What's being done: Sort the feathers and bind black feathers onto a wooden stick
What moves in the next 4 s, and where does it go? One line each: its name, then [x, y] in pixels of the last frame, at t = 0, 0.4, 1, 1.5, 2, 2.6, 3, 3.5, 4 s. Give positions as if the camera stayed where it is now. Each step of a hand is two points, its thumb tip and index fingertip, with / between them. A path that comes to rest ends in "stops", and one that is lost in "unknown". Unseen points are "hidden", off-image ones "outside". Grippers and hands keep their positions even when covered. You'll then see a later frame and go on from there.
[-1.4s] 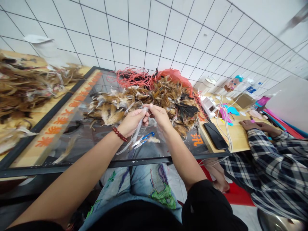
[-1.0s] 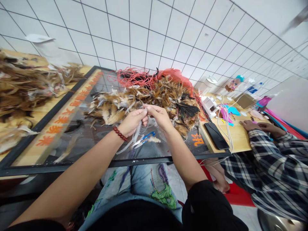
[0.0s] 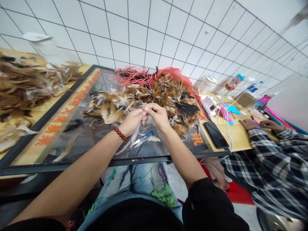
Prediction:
bunch of white feathers: [140, 119] [140, 117] [133, 113] [137, 113] [140, 112] [142, 114] [143, 114] [141, 118] [138, 118]
left hand: [151, 111]/[145, 118] [150, 110]/[147, 117] [139, 103]/[137, 109] [141, 104]/[141, 110] unknown
right hand: [144, 108]/[144, 110] [146, 105]/[145, 109] [156, 119]/[153, 120] [139, 107]/[142, 109] [141, 108]/[143, 109] [146, 107]/[146, 105] [149, 106]/[148, 108] [146, 107]/[145, 109] [145, 106]/[146, 108]

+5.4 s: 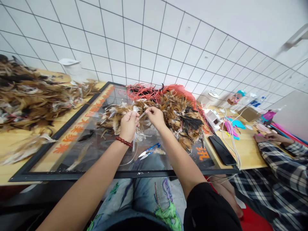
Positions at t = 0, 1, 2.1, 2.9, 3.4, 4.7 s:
bunch of white feathers: [135, 122] [133, 121] [139, 127] [146, 124] [148, 125] [151, 124]
left hand: [136, 111]/[138, 116] [134, 112]/[134, 116] [141, 116]/[141, 118] [151, 117]/[149, 123] [152, 119]/[151, 125] [156, 122]/[153, 127]
right hand: [146, 111]/[145, 113] [148, 110]/[149, 110] [149, 124]/[151, 126] [153, 119]/[152, 119] [154, 122]/[153, 125] [152, 124]/[150, 118]

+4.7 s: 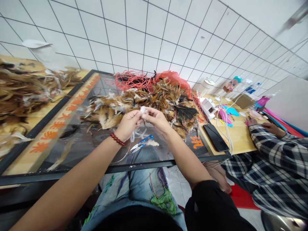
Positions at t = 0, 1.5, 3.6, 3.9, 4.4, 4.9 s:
bunch of white feathers: [141, 116] [142, 124] [140, 114] [127, 116] [117, 116] [129, 112]
left hand: [146, 113]/[144, 119] [145, 112]/[147, 113] unknown
right hand: [142, 115]/[141, 109] [144, 115]/[146, 116] [142, 111]/[142, 112] [140, 112]/[141, 114] [133, 123]/[134, 125] [136, 116]/[139, 120]

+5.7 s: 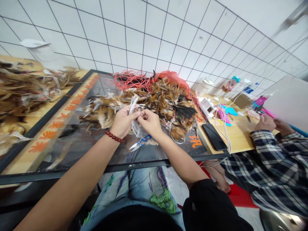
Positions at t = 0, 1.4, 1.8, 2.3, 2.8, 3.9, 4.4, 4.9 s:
bunch of white feathers: [133, 116] [125, 114] [126, 116] [131, 117] [136, 117] [137, 126] [137, 127] [121, 114]
left hand: [143, 113]/[139, 108] [129, 105]/[129, 107] [132, 105]/[130, 110] [141, 110]/[138, 115] [143, 111]/[140, 117] [147, 122]/[144, 124] [145, 118]/[143, 124] [121, 102]/[118, 107]
right hand: [137, 117]/[140, 120] [139, 124]/[139, 125] [139, 115]/[139, 117] [141, 110]/[141, 110] [141, 110]/[141, 112] [139, 117]/[139, 115] [141, 113]/[143, 116] [137, 125]/[139, 124]

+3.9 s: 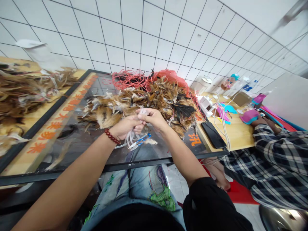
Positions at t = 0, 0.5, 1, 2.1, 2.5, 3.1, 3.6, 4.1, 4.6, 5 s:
bunch of white feathers: [136, 125] [135, 126] [120, 114] [126, 115] [126, 115] [115, 111] [115, 111] [124, 115] [129, 117] [130, 117]
slender white feather: hidden hidden hidden hidden hidden hidden [135, 99] [142, 105] [142, 110] hidden
clump of brown feathers: [163, 99] [163, 99] [163, 99] [163, 99] [162, 97] [161, 95] stops
left hand: [146, 121]/[143, 123] [143, 117]/[142, 124] [120, 102]/[116, 106] [126, 108]/[126, 110] [127, 107]/[127, 110] [114, 102]/[112, 105] [115, 102]/[113, 105] [127, 105]/[126, 109] [136, 109]/[135, 113] [136, 109]/[133, 114]
right hand: [137, 116]/[137, 115] [139, 112]/[142, 116] [136, 124]/[138, 123] [147, 114]/[146, 115] [156, 104]/[154, 105] unknown

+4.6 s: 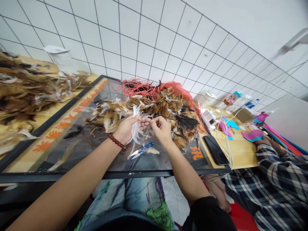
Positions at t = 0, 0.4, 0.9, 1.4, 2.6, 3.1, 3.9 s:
bunch of white feathers: [136, 124] [136, 124] [137, 124] [137, 123] [129, 121] [142, 126] [141, 134]
left hand: [143, 117]/[141, 121] [143, 117]/[140, 122] [145, 118]/[141, 123] [143, 115]/[143, 119] [133, 112]/[132, 115] [151, 121]/[146, 127] [152, 127]/[150, 132]
right hand: [152, 121]/[153, 125] [155, 124]/[152, 115] [156, 116]/[155, 119] [141, 126]/[141, 129] [163, 118]/[160, 118] [146, 122]/[147, 120] [148, 121]/[148, 125]

